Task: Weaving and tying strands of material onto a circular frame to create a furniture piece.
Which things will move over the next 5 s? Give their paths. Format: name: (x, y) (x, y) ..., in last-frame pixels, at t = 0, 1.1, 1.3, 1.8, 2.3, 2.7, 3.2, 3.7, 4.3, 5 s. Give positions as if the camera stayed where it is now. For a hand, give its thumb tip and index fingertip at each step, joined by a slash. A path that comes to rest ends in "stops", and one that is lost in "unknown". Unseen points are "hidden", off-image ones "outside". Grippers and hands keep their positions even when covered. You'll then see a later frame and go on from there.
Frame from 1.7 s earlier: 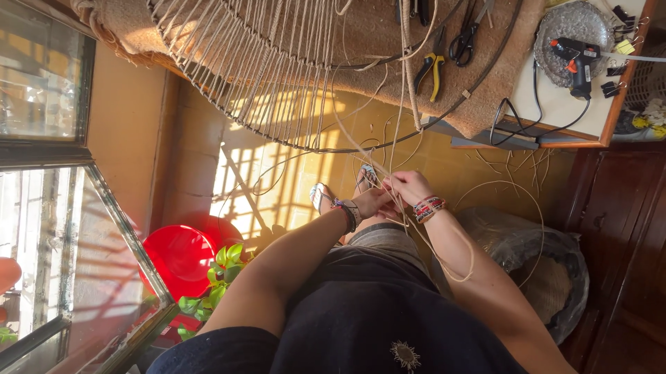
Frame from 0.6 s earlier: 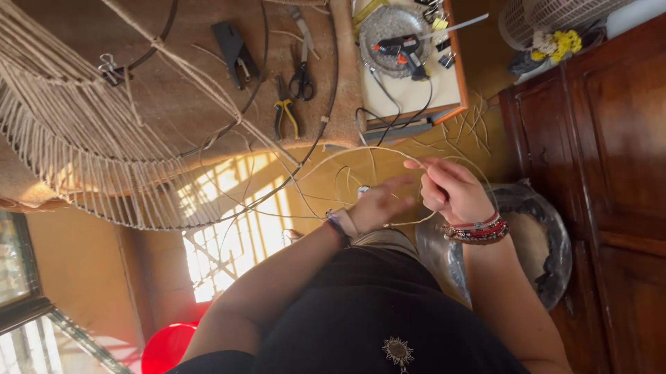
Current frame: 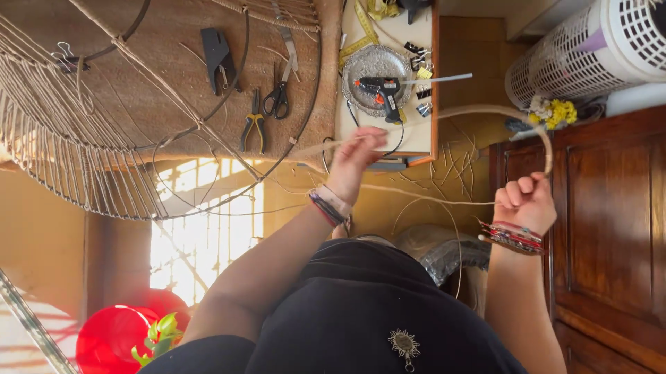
black-handled scissors: (279, 96) (280, 103) (284, 96) (329, 159) (346, 184) (334, 171) (301, 163) (301, 151) (261, 109) (261, 109)
long beige weaving cord: (479, 109) (234, 153) (225, 147) (258, 136) (324, 156) (311, 151) (294, 147) (242, 128) (280, 139) (391, 158)
left hand: (376, 142)/(379, 136) (224, 174)/(233, 165) (216, 167)/(223, 150) (248, 151)/(254, 110) (298, 164)/(333, 139) (286, 164)/(318, 126) (269, 159)/(302, 134) (225, 135)/(246, 107) (244, 164)/(268, 141) (374, 171)/(379, 174)
right hand: (534, 175)/(532, 177) (280, 116)/(290, 104) (281, 118)/(293, 110) (329, 180)/(324, 160) (341, 221)/(341, 196) (328, 207)/(328, 180) (293, 197)/(300, 176) (303, 181)/(300, 166) (296, 115)/(280, 114) (381, 151)/(375, 146)

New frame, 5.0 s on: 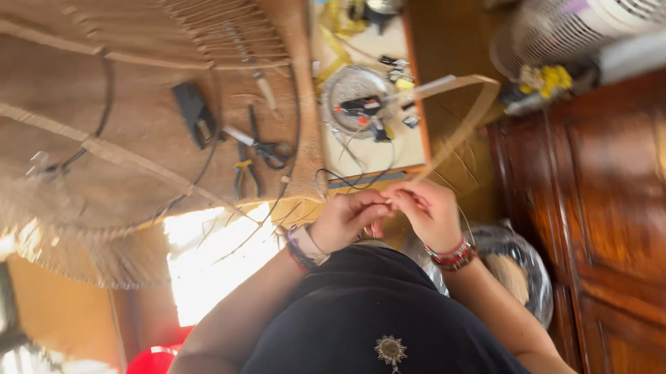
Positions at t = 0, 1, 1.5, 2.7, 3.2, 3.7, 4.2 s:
black-handled scissors: (260, 148) (332, 198) (526, 210) (301, 144) (262, 149) stops
long beige weaving cord: (401, 192) (279, 174) (507, 193) (278, 230) (238, 264) (216, 280) (266, 269)
left hand: (387, 210)/(391, 211) (272, 192)/(280, 184) (504, 186)/(515, 189) (295, 216)/(290, 209) (202, 254)/(199, 245) (187, 270)/(172, 260) (119, 279)/(130, 279)
right hand: (390, 192)/(383, 188) (342, 215)/(333, 192) (487, 233)/(501, 205) (311, 165)/(309, 145) (255, 220)/(252, 203) (226, 294)/(217, 292) (294, 255)/(300, 266)

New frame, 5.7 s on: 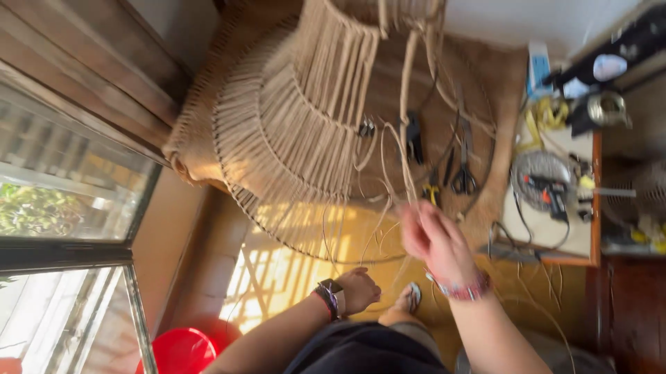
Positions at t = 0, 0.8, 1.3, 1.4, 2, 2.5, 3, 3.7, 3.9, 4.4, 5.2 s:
long beige weaving cord: (410, 199) (382, 247) (372, 235) (397, 270) (414, 270) (366, 262) (381, 207) (382, 251) (417, 245) (374, 283) (406, 256)
left hand: (374, 299)/(380, 295) (377, 263)/(394, 253) (366, 270)/(387, 253) (361, 295)/(373, 305) (332, 307)/(330, 307) (361, 297)/(356, 304) (335, 289)/(331, 300) (376, 253)/(380, 252) (336, 293)/(335, 296) (365, 292)/(365, 305) (298, 312)/(296, 312)
right hand: (421, 220)/(398, 220) (385, 305)/(386, 303) (381, 310)/(380, 310) (387, 285)/(375, 273) (431, 254)/(403, 249) (395, 231)/(384, 216) (396, 155)/(382, 160) (391, 249)/(378, 255) (441, 203)/(421, 209) (383, 252)/(383, 255) (439, 212)/(424, 227)

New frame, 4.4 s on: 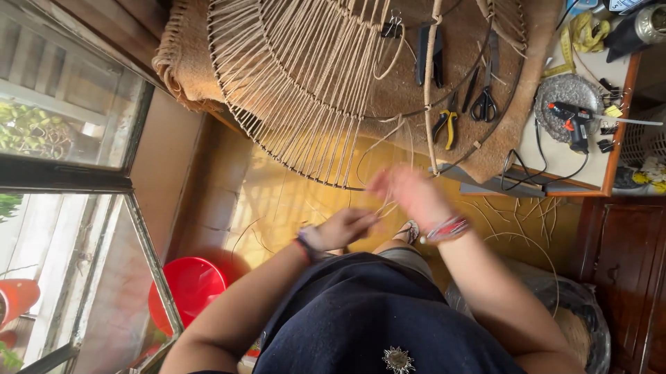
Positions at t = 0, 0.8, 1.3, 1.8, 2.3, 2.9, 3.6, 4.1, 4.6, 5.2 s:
long beige weaving cord: (385, 211) (418, 185) (424, 186) (417, 186) (419, 191) (402, 203) (389, 217) (361, 214) (367, 211) (369, 198)
left hand: (373, 221)/(373, 233) (302, 244)/(300, 244) (299, 247)/(294, 242) (355, 225)/(356, 222) (349, 216)/(348, 214) (397, 189)/(397, 187) (339, 224)/(351, 209) (336, 231)/(328, 239) (354, 218)/(357, 234) (318, 237)/(320, 238)
right hand: (397, 178)/(397, 181) (465, 131)/(446, 148) (465, 147)/(444, 139) (460, 136)/(441, 125) (460, 146)/(439, 140) (418, 228)/(410, 223) (426, 184)/(408, 189) (391, 207)/(378, 194) (387, 214)/(378, 199) (424, 182)/(394, 151)

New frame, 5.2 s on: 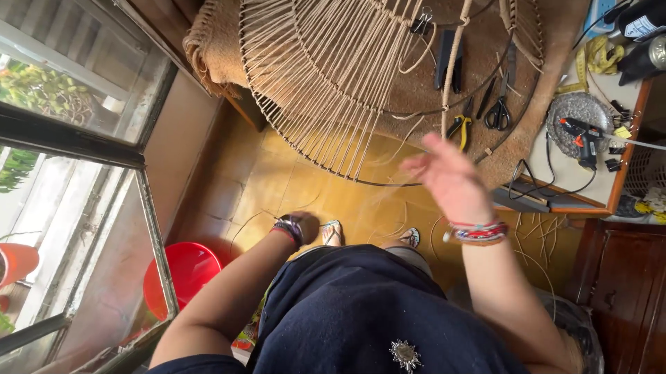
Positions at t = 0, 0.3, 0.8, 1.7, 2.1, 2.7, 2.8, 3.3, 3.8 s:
long beige weaving cord: (385, 192) (359, 210) (398, 165) (409, 210) (395, 203) (383, 203) (382, 164) (419, 142) (397, 171)
left hand: (327, 230)/(329, 231) (362, 196)/(390, 177) (339, 206)/(359, 186) (321, 211)/(317, 213) (332, 221)/(325, 223) (349, 203)/(346, 203) (359, 183)/(357, 184) (412, 153)/(411, 146) (411, 135)/(426, 152)
right hand: (447, 173)/(418, 143) (368, 231)/(358, 230) (383, 214)/(377, 216) (451, 175)/(429, 168) (445, 170)/(413, 157) (434, 170)/(418, 153) (423, 180)/(410, 168) (451, 126)/(431, 130) (398, 196)/(393, 205)

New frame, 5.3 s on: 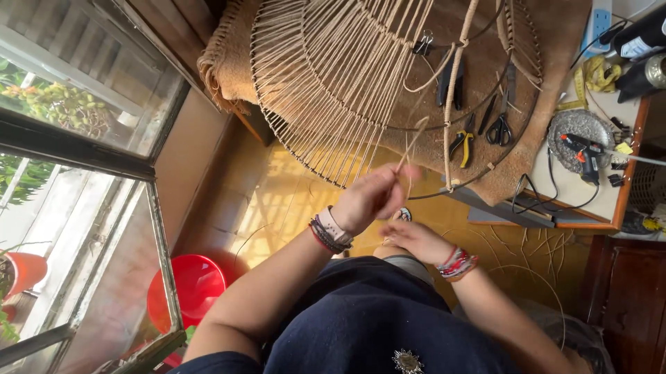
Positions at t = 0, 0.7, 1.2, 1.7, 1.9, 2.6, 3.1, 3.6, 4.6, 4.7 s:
long beige weaving cord: (400, 171) (404, 211) (409, 216) (392, 203) (391, 181) (401, 172) (428, 145) (412, 190) (399, 181) (405, 196)
left hand: (397, 183)/(415, 188) (344, 246)/(345, 240) (343, 225)/(343, 224) (369, 211)/(383, 201) (367, 206)/(371, 215) (353, 208)/(354, 193) (427, 164)/(430, 138) (401, 191)/(410, 208) (392, 199)/(418, 197) (372, 221)/(384, 232)
right hand: (386, 227)/(386, 230) (459, 182)/(431, 187) (443, 199)/(425, 216) (398, 235)/(390, 232) (412, 209)/(396, 212) (429, 175)/(404, 167) (460, 158)/(442, 145) (406, 222)/(398, 219) (383, 245)/(385, 248) (400, 212)/(395, 212)

